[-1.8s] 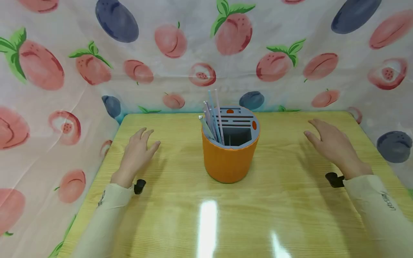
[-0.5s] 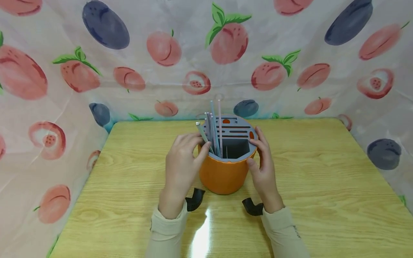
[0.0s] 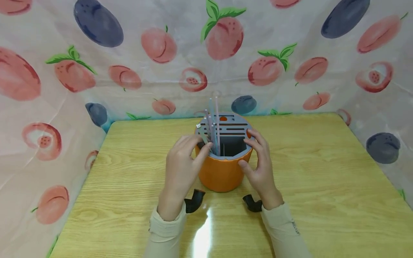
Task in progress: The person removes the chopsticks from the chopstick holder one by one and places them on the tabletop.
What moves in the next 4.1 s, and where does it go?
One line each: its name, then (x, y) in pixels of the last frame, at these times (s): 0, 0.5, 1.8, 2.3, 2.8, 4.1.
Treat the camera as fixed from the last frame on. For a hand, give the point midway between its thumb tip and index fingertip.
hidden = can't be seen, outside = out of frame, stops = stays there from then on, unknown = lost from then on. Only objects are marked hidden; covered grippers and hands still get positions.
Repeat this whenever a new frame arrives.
pale green chopstick: (204, 136) (167, 139) (178, 147) (190, 156) (190, 164) hidden
left hand: (210, 144) (169, 134) (185, 143) (194, 162) (194, 171) (209, 136)

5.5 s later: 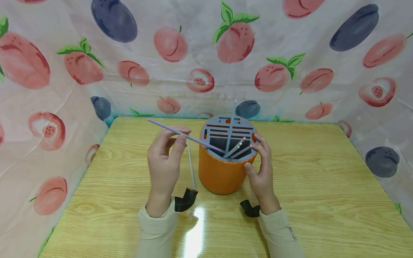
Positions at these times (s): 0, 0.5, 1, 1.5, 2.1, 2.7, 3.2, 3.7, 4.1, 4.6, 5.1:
purple chopstick: (187, 136) (142, 132) (165, 141) (183, 159) (185, 172) (186, 172) (187, 176) stops
left hand: (187, 133) (132, 126) (161, 126) (185, 140) (188, 151) (189, 152) (194, 134) (205, 132) (222, 144) (228, 152) (231, 159)

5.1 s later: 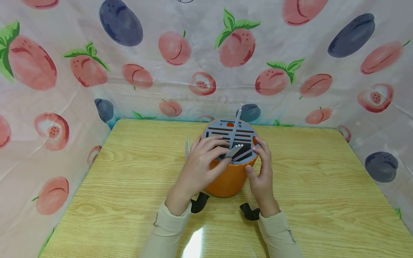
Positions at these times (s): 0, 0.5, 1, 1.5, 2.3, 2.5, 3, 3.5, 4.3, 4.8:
blue chopstick: hidden (226, 144) (221, 137) (207, 135) (178, 136) (171, 135) (154, 139) (149, 138) (197, 148) (193, 149)
left hand: (232, 157) (229, 152) (224, 146) (208, 137) (165, 132) (158, 132) (140, 137) (146, 132) (204, 153) (198, 153)

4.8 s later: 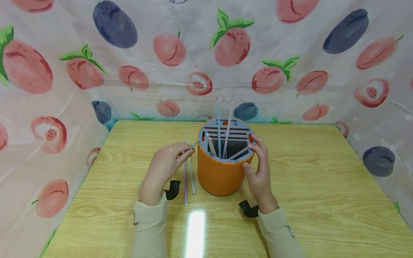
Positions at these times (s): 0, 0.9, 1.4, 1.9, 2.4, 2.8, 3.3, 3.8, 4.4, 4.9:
blue chopstick: (187, 151) (179, 163) (182, 183) stops
pale green chopstick: (210, 144) (210, 144) (210, 144) (210, 144) (210, 144) (219, 147) (193, 143) (135, 138) (164, 139) (176, 149)
left hand: (195, 154) (181, 140) (185, 158) (192, 136) (218, 147) (222, 155) (196, 143) (141, 134) (164, 129) (177, 136)

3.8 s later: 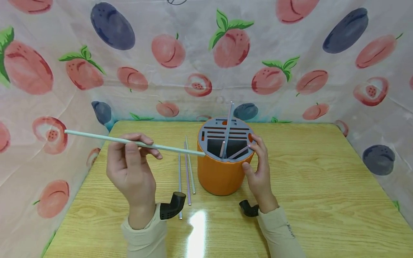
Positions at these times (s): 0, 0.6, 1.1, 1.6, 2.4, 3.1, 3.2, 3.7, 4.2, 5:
pale green chopstick: (135, 143) (164, 142) (176, 152) (179, 164) (183, 176) (184, 181) stops
left hand: (140, 138) (164, 131) (177, 137) (179, 146) (184, 152) (198, 142) stops

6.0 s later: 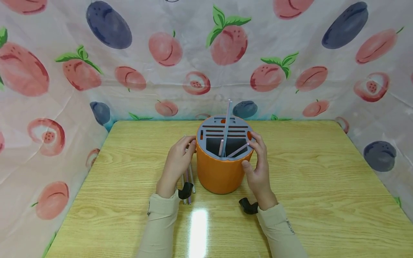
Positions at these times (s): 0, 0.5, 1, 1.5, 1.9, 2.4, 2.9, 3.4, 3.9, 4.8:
pink chopstick: (221, 148) (221, 148) (221, 148) (221, 148) (221, 148) (221, 148) (218, 146) (212, 145) (171, 144) (171, 154)
left hand: (199, 139) (199, 139) (199, 140) (199, 141) (199, 139) (204, 135) (231, 150) (221, 149) (175, 140) (172, 135)

